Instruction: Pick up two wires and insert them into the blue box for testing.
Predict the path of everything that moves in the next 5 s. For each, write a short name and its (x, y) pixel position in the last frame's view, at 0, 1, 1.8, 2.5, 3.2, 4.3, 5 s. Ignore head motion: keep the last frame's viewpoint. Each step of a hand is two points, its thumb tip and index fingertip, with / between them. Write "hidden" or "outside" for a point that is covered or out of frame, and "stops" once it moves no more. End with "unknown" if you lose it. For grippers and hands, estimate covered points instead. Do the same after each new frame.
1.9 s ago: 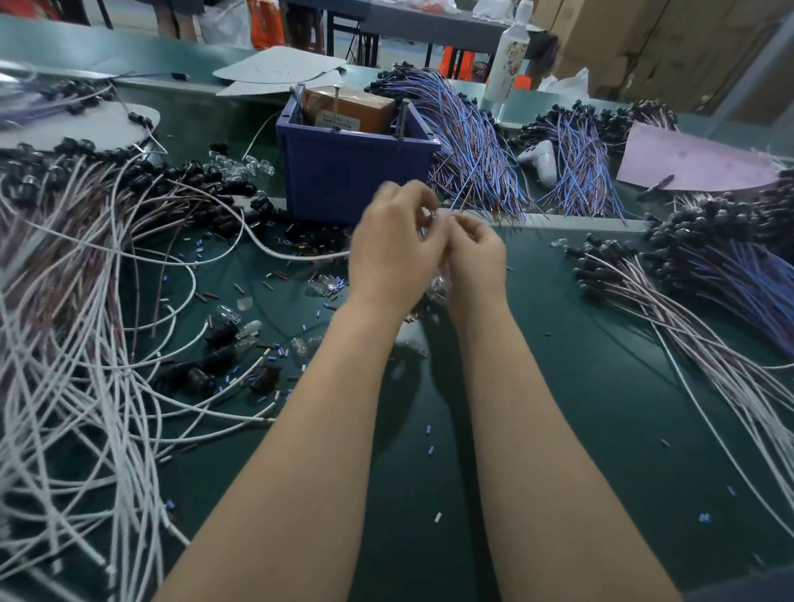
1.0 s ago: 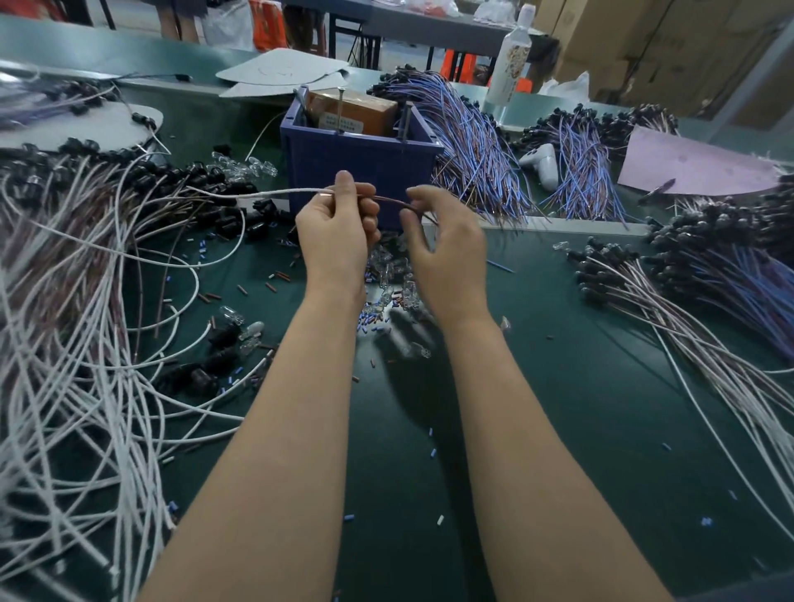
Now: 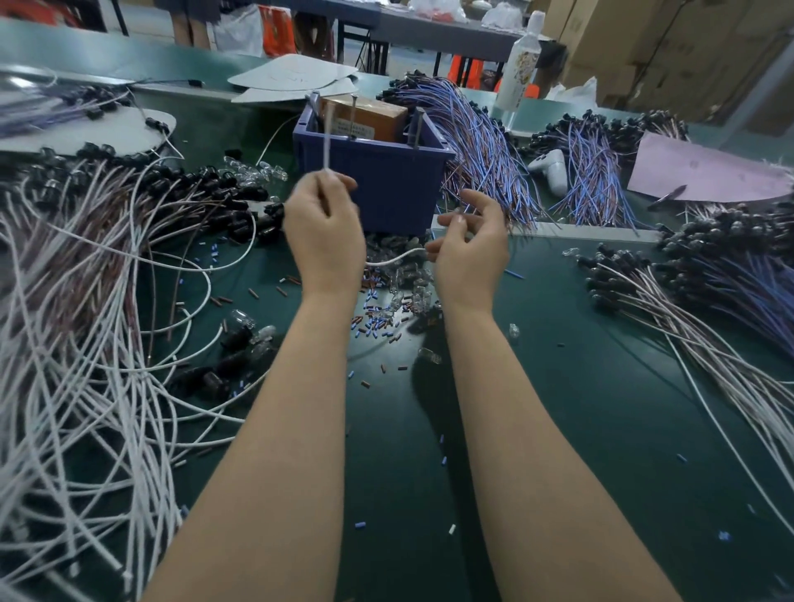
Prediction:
white and brown wire pair with bulb socket: (403, 256) (396, 273) (402, 289) (405, 278) (393, 261) (402, 262) (405, 263)
left hand: (323, 175)/(356, 188) (323, 206)/(350, 229) (363, 209)/(386, 236) (350, 205)/(375, 229) (324, 201)/(352, 221) (350, 202)/(376, 223) (359, 204)/(383, 227)
right hand: (463, 221)/(459, 196) (436, 211)/(433, 182) (430, 215)/(420, 181) (429, 214)/(426, 188) (407, 229)/(406, 230) (408, 208)/(404, 192) (417, 204)/(415, 183)

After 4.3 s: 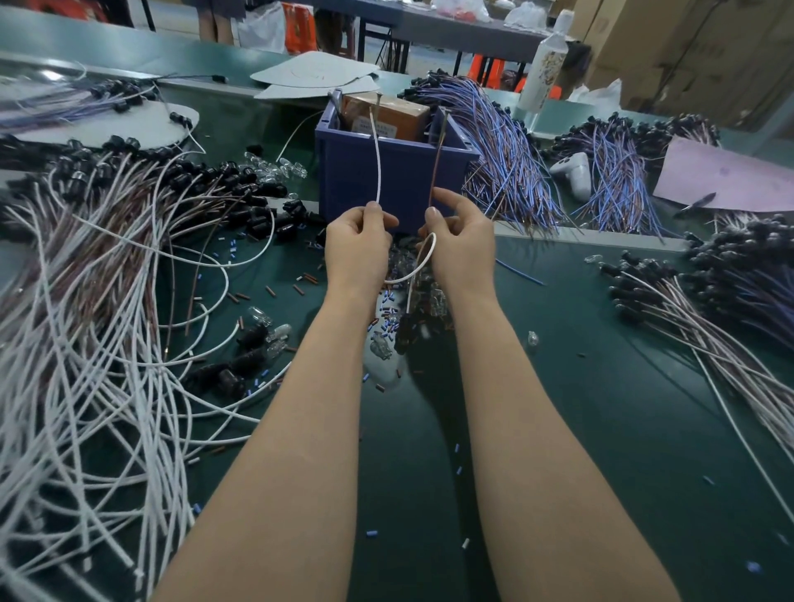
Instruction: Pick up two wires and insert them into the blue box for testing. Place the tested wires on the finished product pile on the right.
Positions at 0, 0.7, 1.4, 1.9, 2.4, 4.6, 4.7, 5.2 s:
white and brown wire pair with bulb socket: (421, 264) (423, 265) (433, 262) (520, 219) outside hidden hidden hidden
white and brown wire pair with bulb socket: hidden hidden hidden hidden hidden hidden (238, 183) (375, 160)
left hand: (371, 202)/(396, 224) (379, 204)/(403, 229) (371, 184)/(397, 205) (450, 97)/(520, 118) (729, 272)/(736, 317) (103, 103)/(88, 82) (128, 124)/(94, 115) (309, 218)/(306, 213)
right hand: (428, 210)/(425, 193) (438, 205)/(437, 184) (442, 243)/(423, 227) (531, 189)/(488, 227) outside/(776, 303) unknown

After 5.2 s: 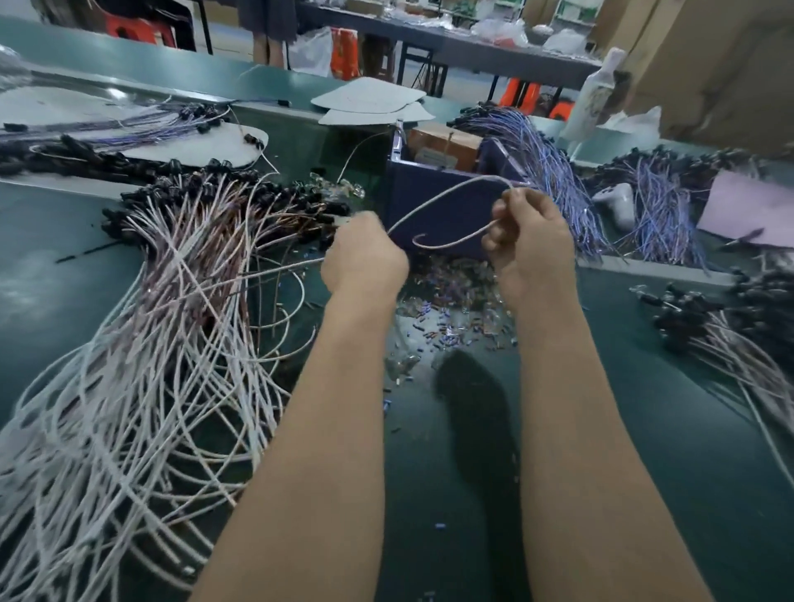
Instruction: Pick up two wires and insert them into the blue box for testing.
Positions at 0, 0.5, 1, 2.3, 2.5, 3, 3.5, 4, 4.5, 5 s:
white and brown wire pair with bulb socket: (447, 192) (546, 280) (537, 262) (566, 265) (565, 263) (578, 268) (578, 263) (588, 269) (626, 288) (592, 265)
left hand: (381, 240)/(376, 235) (482, 223)/(515, 218) (517, 268)/(509, 272) (505, 257)/(505, 267) (502, 258)/(500, 269) (490, 248)/(490, 257) (473, 243)/(479, 245) (510, 265)/(516, 283) (450, 237)/(458, 273) (498, 253)/(506, 288)
right hand: (505, 198)/(508, 198) (550, 247)/(504, 262) (562, 239)/(540, 255) (544, 250)/(528, 258) (545, 247)/(519, 264) (583, 253)/(562, 259) (551, 247)/(540, 253) (587, 255)/(580, 257) (625, 275)/(619, 278) (600, 261)/(589, 262)

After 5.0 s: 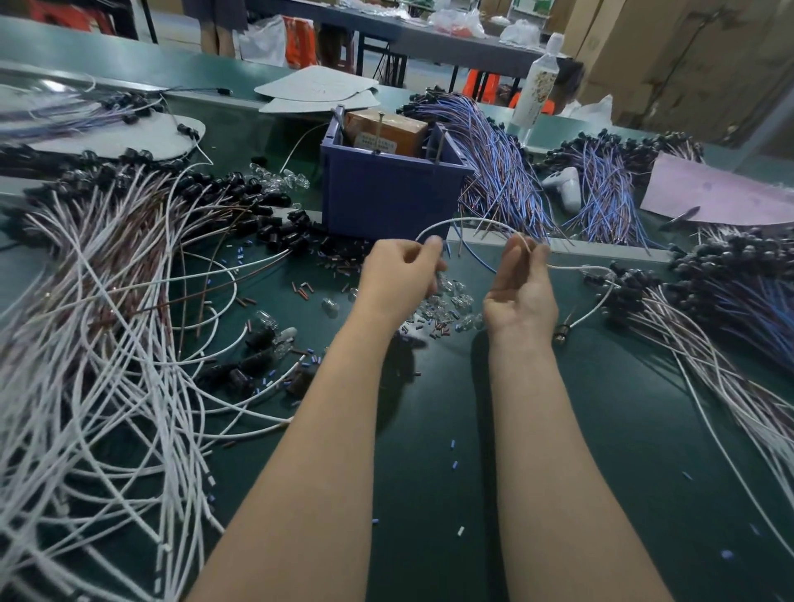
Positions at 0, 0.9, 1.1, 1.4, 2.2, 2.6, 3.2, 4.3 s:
white and brown wire pair with bulb socket: (527, 245) (487, 244) (491, 250) (500, 262) (423, 238) (436, 254) (421, 261) (426, 243)
left hand: (434, 236)/(444, 271) (422, 220)/(439, 220) (418, 233)/(438, 238) (439, 239)/(451, 246) (393, 215)/(399, 225) (372, 205)/(390, 211) (370, 207)/(389, 214) (307, 223)/(311, 215)
right hand: (536, 240)/(525, 242) (459, 230)/(451, 242) (463, 227)/(447, 229) (454, 225)/(435, 217) (426, 232)/(416, 236) (458, 230)/(450, 233) (457, 220)/(466, 182) (470, 207)/(462, 213)

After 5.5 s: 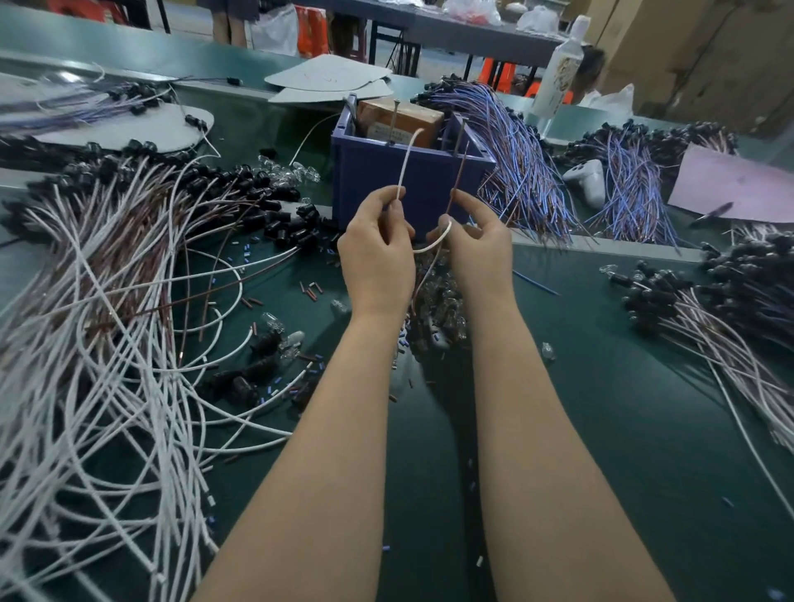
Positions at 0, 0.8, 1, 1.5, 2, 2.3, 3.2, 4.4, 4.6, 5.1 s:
white and brown wire pair with bulb socket: (437, 241) (433, 229) (432, 226) (431, 224) (430, 222) (431, 220) (432, 217) (433, 216) stops
left hand: (390, 200)/(403, 189) (372, 213)/(383, 206) (373, 214)/(384, 209) (381, 222)/(391, 223) (383, 219)/(390, 220) (381, 214)/(391, 217) (381, 213)/(388, 214) (383, 210)/(391, 211) (379, 210)/(387, 211) (375, 208)/(383, 208)

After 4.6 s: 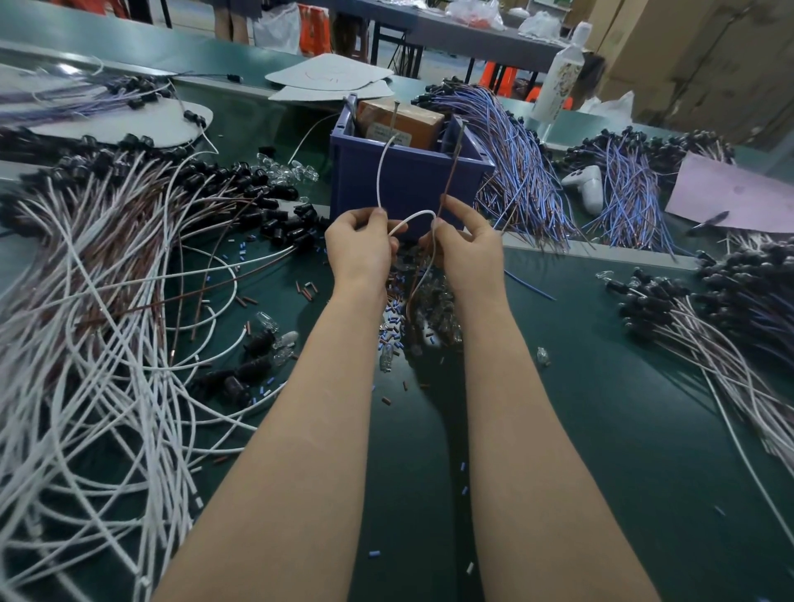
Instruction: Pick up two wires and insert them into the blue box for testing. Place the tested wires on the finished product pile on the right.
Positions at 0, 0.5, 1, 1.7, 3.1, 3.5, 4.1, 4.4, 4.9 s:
white and brown wire pair with bulb socket: (432, 217) (434, 215) (437, 201) (438, 205) (441, 202) (569, 254) outside outside (790, 399)
left hand: (377, 211)/(385, 213) (374, 209)/(381, 209) (366, 189)/(371, 177) (357, 179)/(359, 167) (367, 177)/(365, 167) unknown
right hand: (435, 220)/(441, 197) (440, 220)/(447, 188) (440, 208)/(445, 176) (439, 212)/(445, 181) (446, 216)/(439, 198) unknown

